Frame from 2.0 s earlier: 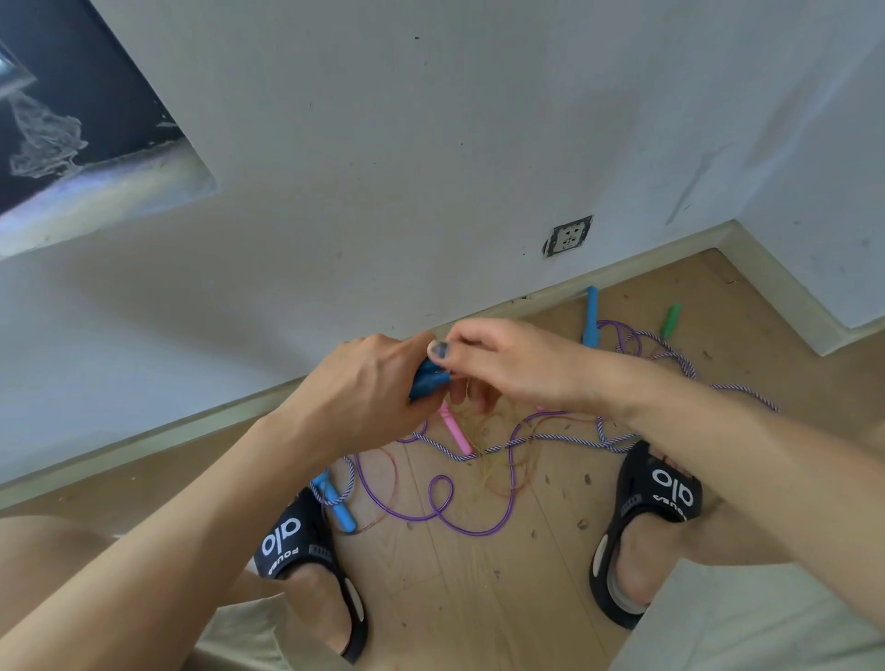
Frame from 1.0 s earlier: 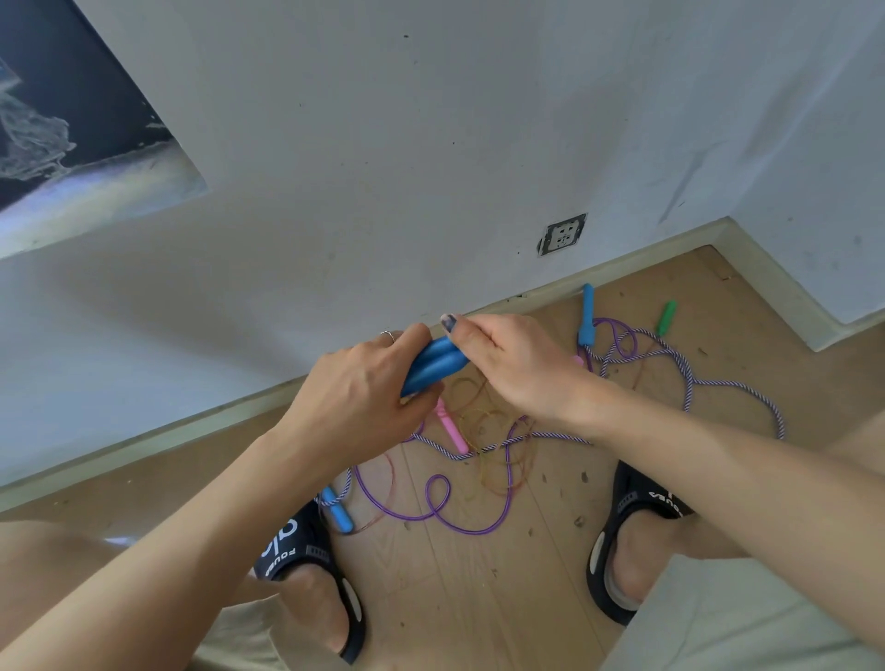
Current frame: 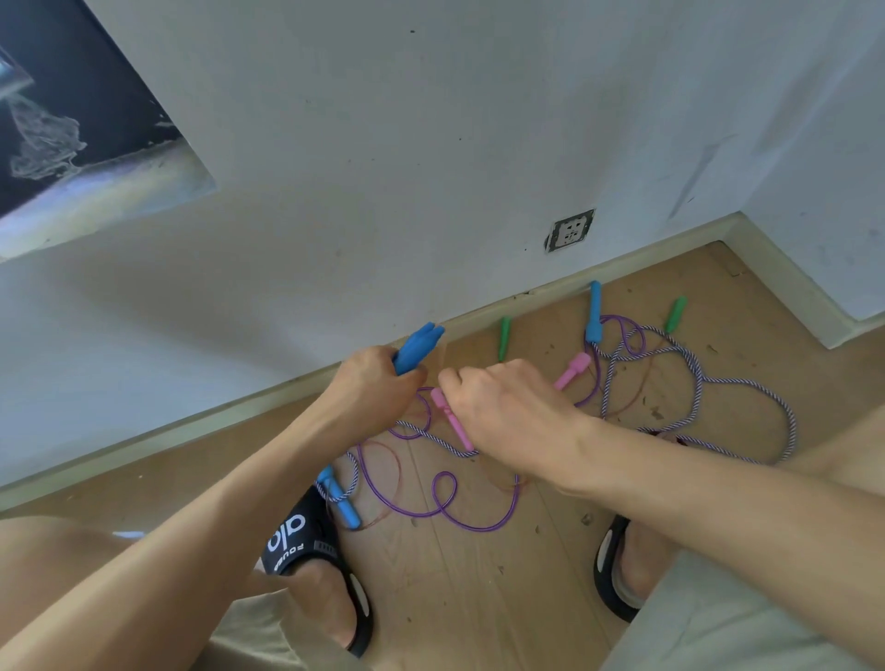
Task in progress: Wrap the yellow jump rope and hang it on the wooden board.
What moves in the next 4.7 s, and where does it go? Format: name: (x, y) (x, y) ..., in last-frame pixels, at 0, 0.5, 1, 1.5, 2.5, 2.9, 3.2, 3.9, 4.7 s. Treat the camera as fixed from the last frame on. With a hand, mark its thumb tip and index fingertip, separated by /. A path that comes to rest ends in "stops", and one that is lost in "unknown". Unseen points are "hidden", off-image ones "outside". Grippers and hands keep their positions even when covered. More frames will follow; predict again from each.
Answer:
yellow jump rope with blue handles: (415, 350) (447, 395) (446, 423) (472, 415) (442, 374) (463, 420) (472, 434) (434, 388) (448, 392)
left hand: (417, 364)/(405, 384) (485, 435)/(414, 400) (481, 424)/(425, 414) (499, 426)/(455, 415) (455, 382)/(427, 380) (485, 442)/(445, 422) (451, 436)/(460, 410) (410, 396)/(406, 395) (438, 405)/(424, 369)
right hand: (486, 414)/(479, 408) (456, 410)/(497, 424) (453, 406)/(499, 420) (440, 338)/(493, 386) (462, 340)/(502, 376) (438, 374)/(478, 395) (439, 375)/(488, 411) (434, 403)/(468, 429) (463, 394)/(480, 435)

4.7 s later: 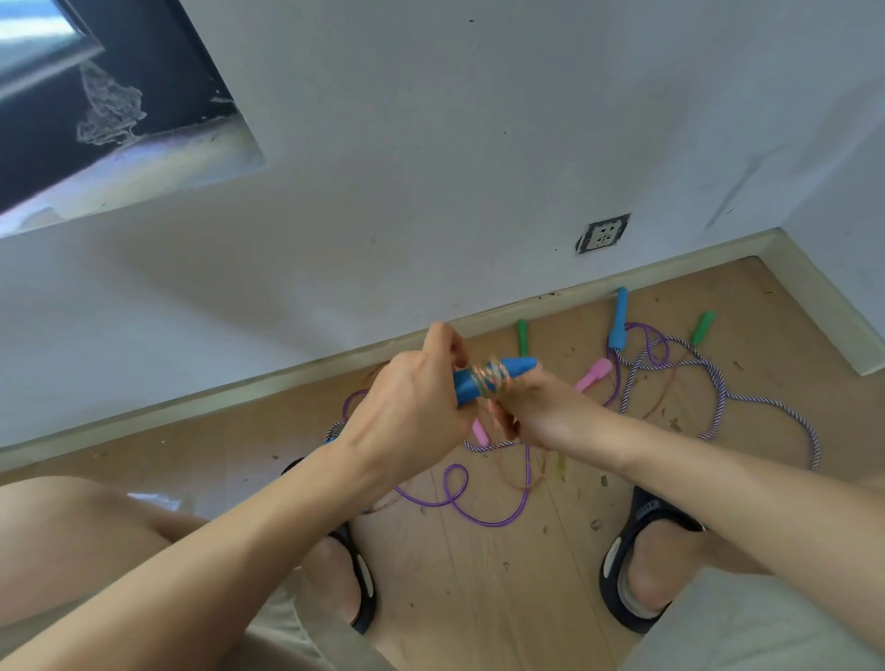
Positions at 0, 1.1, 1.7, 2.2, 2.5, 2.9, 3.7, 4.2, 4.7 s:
yellow jump rope with blue handles: (477, 382) (497, 406) (456, 361) (468, 382) (471, 376) (465, 354) (462, 405) (512, 432) (456, 353)
left hand: (466, 394)/(456, 358) (490, 420)/(475, 381) (460, 377)/(447, 358) (462, 387)/(448, 364) (483, 403)/(461, 389) (453, 378)/(436, 385) (440, 391)/(438, 389) (495, 424)/(476, 412) (450, 378)/(437, 389)
right hand: (490, 386)/(505, 427) (474, 340)/(519, 376) (487, 350)/(469, 392) (489, 342)/(480, 388) (493, 336)/(484, 382) (497, 323)/(465, 364) (459, 383)/(496, 411) (465, 351)/(525, 368) (478, 360)/(497, 406)

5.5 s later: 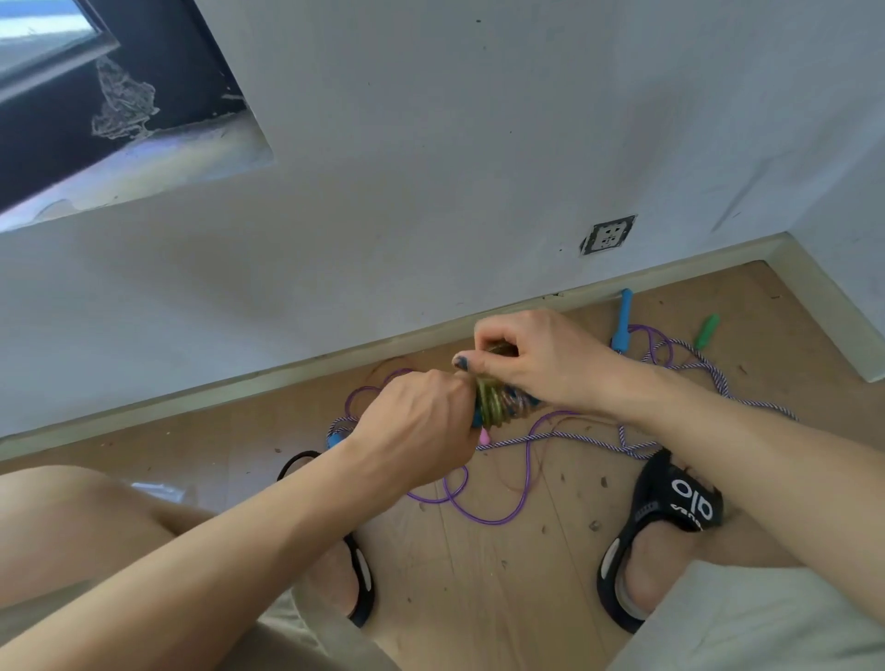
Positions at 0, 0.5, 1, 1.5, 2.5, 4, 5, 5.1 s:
yellow jump rope with blue handles: (492, 403) (429, 325) (474, 407) (437, 339) (480, 386) (469, 393) (485, 399) (483, 399)
left hand: (469, 402)/(457, 395) (429, 355)/(414, 370) (456, 413)/(449, 406) (431, 363)/(416, 375) (459, 402)/(455, 395) (504, 408)/(469, 378) (494, 367)/(507, 365) (494, 367)/(504, 363)
right hand: (457, 354)/(498, 367) (493, 347)/(528, 387) (463, 317)/(526, 340) (485, 347)/(519, 401) (488, 355)/(504, 392) (468, 388)/(481, 408) (480, 332)/(468, 370) (482, 331)/(480, 370)

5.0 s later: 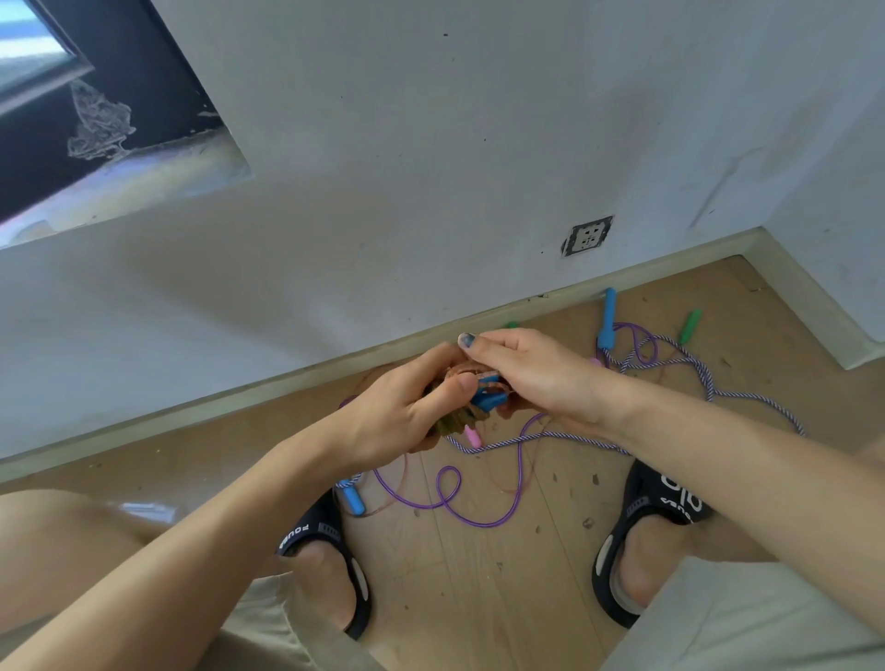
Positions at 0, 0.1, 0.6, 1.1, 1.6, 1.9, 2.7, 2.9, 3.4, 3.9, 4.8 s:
left hand: (473, 369)/(487, 367) (473, 369)/(484, 365) (464, 362)/(487, 365) (460, 353)/(461, 361) (462, 351)/(467, 347) (450, 342)/(457, 362) (452, 350)/(460, 367) (456, 354)/(468, 371) (455, 347)/(461, 364) stops
right hand: (460, 336)/(450, 373) (461, 334)/(462, 373) (471, 323)/(462, 330) (475, 343)/(470, 344) (480, 343)/(476, 342) (478, 340)/(470, 341) (479, 357)/(476, 356) (485, 355)/(481, 360) (482, 344)/(475, 350) (481, 347)/(470, 333) (475, 347)/(482, 336)

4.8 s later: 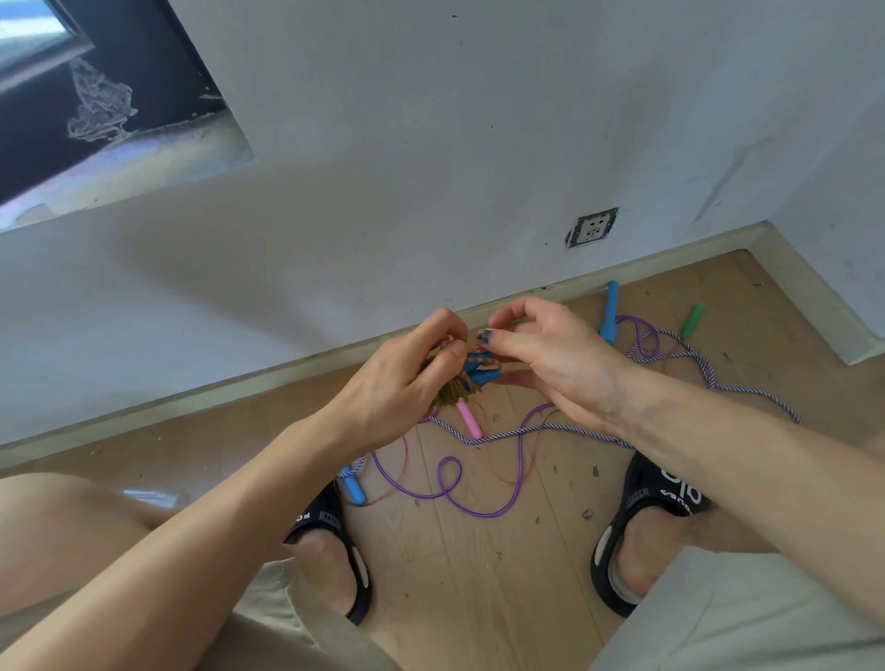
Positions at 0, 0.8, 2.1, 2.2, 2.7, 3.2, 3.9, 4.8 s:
yellow jump rope with blue handles: (460, 382) (461, 385) (472, 368) (471, 368) (470, 367) (465, 351) (464, 363) (470, 370)
left hand: (459, 339)/(464, 350) (462, 335)/(471, 346) (472, 345)/(465, 345) (468, 342)/(467, 342) (462, 340)/(468, 340) (456, 323)/(465, 328) (454, 321)/(461, 329) (465, 335)/(469, 342)
right hand: (480, 336)/(487, 325) (471, 334)/(472, 329) (478, 342)/(505, 327) (479, 343)/(504, 327) (480, 345)/(504, 329) (489, 339)/(496, 299) (473, 327)/(468, 322) (474, 341)/(493, 319)

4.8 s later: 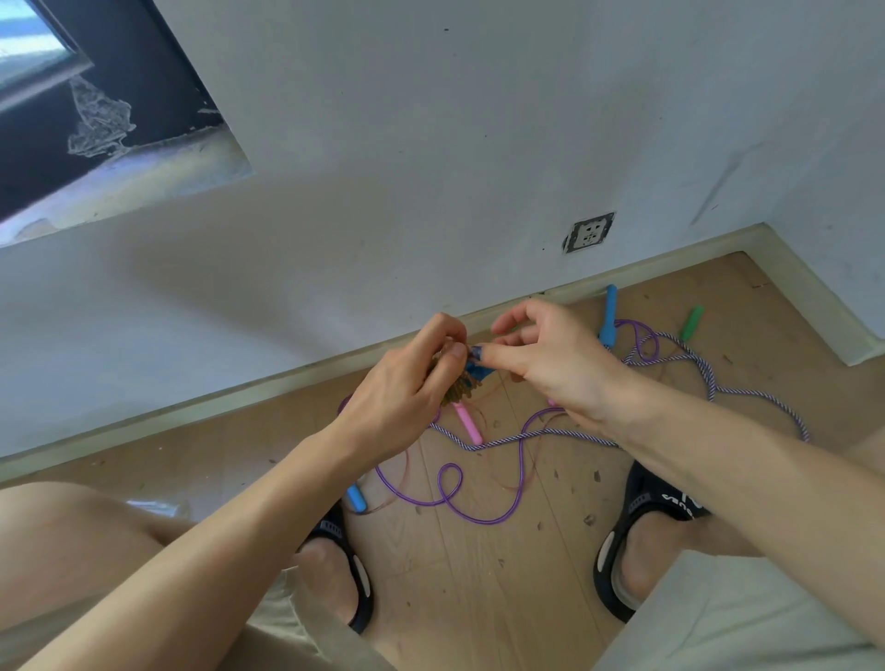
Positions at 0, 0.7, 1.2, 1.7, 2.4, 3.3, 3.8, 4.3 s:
yellow jump rope with blue handles: (466, 378) (475, 384) (462, 373) (462, 362) (471, 306) outside outside outside
left hand: (461, 343)/(464, 350) (477, 342)/(482, 372) (462, 320)/(472, 354) (460, 310)/(468, 353) (455, 259)/(478, 298) unknown
right hand: (470, 349)/(489, 326) (493, 366)/(488, 363) (487, 347)/(481, 358) (483, 317)/(481, 347) (485, 240)/(485, 258) unknown

